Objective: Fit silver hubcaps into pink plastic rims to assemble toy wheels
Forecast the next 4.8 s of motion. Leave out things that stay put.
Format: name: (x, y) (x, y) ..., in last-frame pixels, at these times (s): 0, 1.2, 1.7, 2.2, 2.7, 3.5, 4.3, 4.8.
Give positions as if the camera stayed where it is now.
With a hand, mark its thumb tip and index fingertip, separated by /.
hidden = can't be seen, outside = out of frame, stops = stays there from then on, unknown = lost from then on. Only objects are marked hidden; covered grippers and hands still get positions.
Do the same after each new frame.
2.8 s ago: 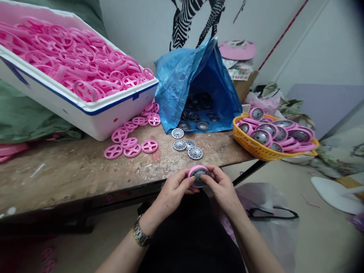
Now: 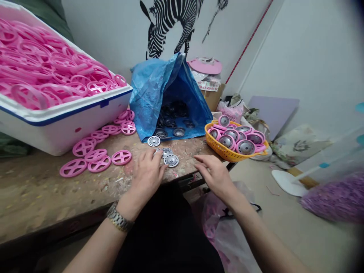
pink plastic rim: (121, 158) (126, 160) (139, 161) (159, 181) (164, 184) (167, 188) (179, 178) (243, 117)
silver hubcap: (171, 161) (172, 153) (174, 161) (164, 178) (167, 184) (170, 191) (180, 181) (242, 118)
left hand: (165, 163)/(162, 151) (135, 164)/(131, 153) (145, 160)/(141, 154) (157, 171)/(167, 170) (163, 175)/(170, 174) (167, 184)/(171, 188) (173, 187)/(174, 168) (162, 181)/(166, 172)
right hand: (196, 163)/(192, 157) (176, 158)/(174, 156) (180, 158)/(180, 160) (171, 170)/(172, 173) (173, 174)/(174, 170) (172, 182)/(170, 184) (183, 179)/(181, 176) (245, 116)/(247, 111)

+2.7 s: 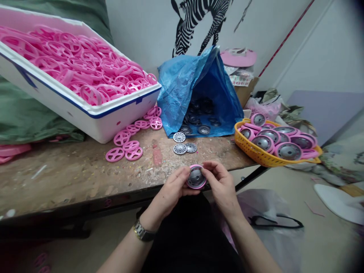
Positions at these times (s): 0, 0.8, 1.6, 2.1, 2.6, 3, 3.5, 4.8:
pink plastic rim: (196, 177) (199, 181) (214, 173) (288, 114) hidden hidden hidden hidden
silver hubcap: (196, 177) (199, 185) (210, 177) (286, 114) hidden hidden hidden hidden
pink plastic rim: (131, 146) (131, 146) (131, 146) (131, 146) (131, 146) (131, 146) (131, 146) (153, 151)
silver hubcap: (180, 149) (180, 149) (180, 149) (180, 149) (180, 149) (180, 149) (179, 150) (192, 154)
left hand: (192, 169)/(198, 169) (196, 178)/(199, 183) (202, 182)/(202, 164) (191, 175)/(193, 166) (189, 172)/(191, 167) (182, 166)/(185, 161) (173, 166)/(176, 157) (157, 155)/(152, 144)
right hand: (202, 169)/(203, 166) (201, 176)/(198, 178) (214, 175)/(211, 172) (290, 113)/(293, 107) (277, 115)/(270, 113) (200, 147)/(198, 143) (177, 154)/(180, 147) (195, 153)/(196, 158)

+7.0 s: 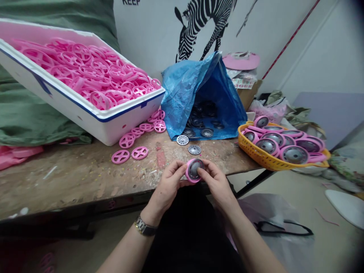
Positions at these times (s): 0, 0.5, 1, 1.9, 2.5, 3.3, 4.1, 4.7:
pink plastic rim: (194, 171) (195, 174) (199, 177) (211, 173) (286, 115) hidden hidden hidden
silver hubcap: (195, 169) (195, 176) (199, 181) (212, 176) (286, 116) hidden hidden hidden
pink plastic rim: (139, 152) (139, 152) (139, 152) (139, 152) (139, 152) (145, 150) (168, 161) (178, 165)
left hand: (189, 165)/(188, 170) (195, 172)/(198, 172) (197, 174)/(200, 179) (207, 179)/(204, 166) (179, 165)/(178, 159) (156, 154)/(153, 155) (173, 165)/(169, 152) (185, 167)/(176, 153)
right hand: (196, 168)/(195, 161) (196, 175)/(198, 170) (201, 175)/(200, 178) (211, 175)/(207, 173) (288, 112)/(290, 110) (237, 134)/(230, 134) (191, 152)/(195, 150) (194, 150)/(197, 146)

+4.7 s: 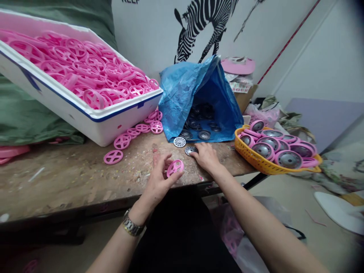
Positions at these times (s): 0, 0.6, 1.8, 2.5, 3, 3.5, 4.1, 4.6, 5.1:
pink plastic rim: (175, 168) (170, 166) (190, 178) (193, 177) (226, 155) (309, 134) (304, 140) (294, 143) (294, 143)
silver hubcap: (190, 151) (189, 153) (190, 181) (193, 180) (225, 158) (308, 135) (303, 140) (294, 143) (294, 143)
left hand: (182, 171)/(173, 155) (162, 159)/(171, 160) (188, 176)/(189, 184) (191, 181)/(195, 173) (182, 149)/(181, 145) (179, 146)/(179, 146) (178, 143)/(180, 144) (179, 144)/(181, 146) (185, 146)/(181, 144)
right hand: (191, 152)/(194, 149) (189, 153)/(192, 150) (189, 183)/(190, 184) (196, 173)/(192, 175) (227, 154)/(224, 155) (310, 132)/(310, 132) (307, 134)/(305, 131) (293, 136)/(292, 130) (246, 150)/(238, 147)

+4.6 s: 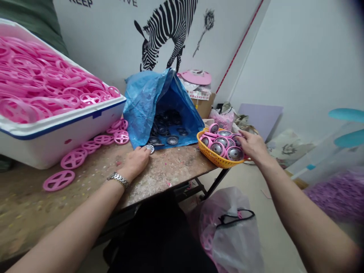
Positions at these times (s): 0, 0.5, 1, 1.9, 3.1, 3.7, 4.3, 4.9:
pink plastic rim: (59, 180) (59, 180) (59, 180) (59, 180) (118, 187) (149, 196) (158, 205) (162, 203)
silver hubcap: (148, 149) (151, 151) (153, 156) (158, 174) (155, 184) (153, 202) (157, 209) (161, 206)
left hand: (146, 155)/(149, 156) (153, 155)/(149, 154) (148, 153)/(151, 158) (147, 176)/(148, 178) (116, 182)/(122, 176) (144, 189)/(155, 186) (153, 197)/(163, 194) (167, 210)/(167, 197)
right hand: (237, 136)/(237, 132) (200, 153)/(195, 151) (172, 163)/(166, 159) (160, 174)/(163, 175) (160, 183)/(158, 179) (159, 194)/(159, 191) (162, 196)/(160, 188) (167, 194)/(166, 190)

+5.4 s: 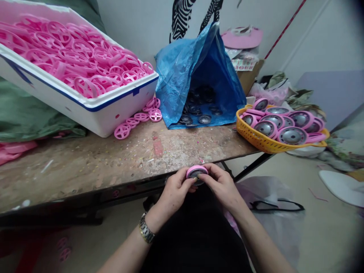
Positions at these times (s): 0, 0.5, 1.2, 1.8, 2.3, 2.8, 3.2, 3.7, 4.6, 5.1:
pink plastic rim: (197, 174) (199, 177) (275, 150) (285, 96) hidden hidden hidden hidden hidden hidden
silver hubcap: (197, 177) (199, 180) (259, 156) (277, 100) hidden hidden hidden hidden hidden hidden
translucent black-trimmed bag of wheels: (266, 214) (266, 214) (266, 214) (266, 214) (266, 214) (266, 214) (266, 214) (333, 205) outside (340, 205)
left hand: (196, 178)/(198, 174) (198, 176)/(201, 176) (214, 188)/(212, 181) (209, 196)/(210, 196) (207, 199)/(209, 200) (211, 196)/(210, 195) (219, 193)/(218, 192) (262, 199)/(251, 185) (279, 175)/(273, 177) (257, 175)/(249, 176)
right hand: (199, 174)/(198, 172) (200, 175)/(200, 176) (266, 151)/(259, 150) (285, 90)/(281, 89) (303, 93)/(297, 89) (318, 136)/(307, 137) (312, 132)/(302, 137) (304, 139)/(294, 140) (267, 213)/(269, 194) (362, 257)/(345, 252)

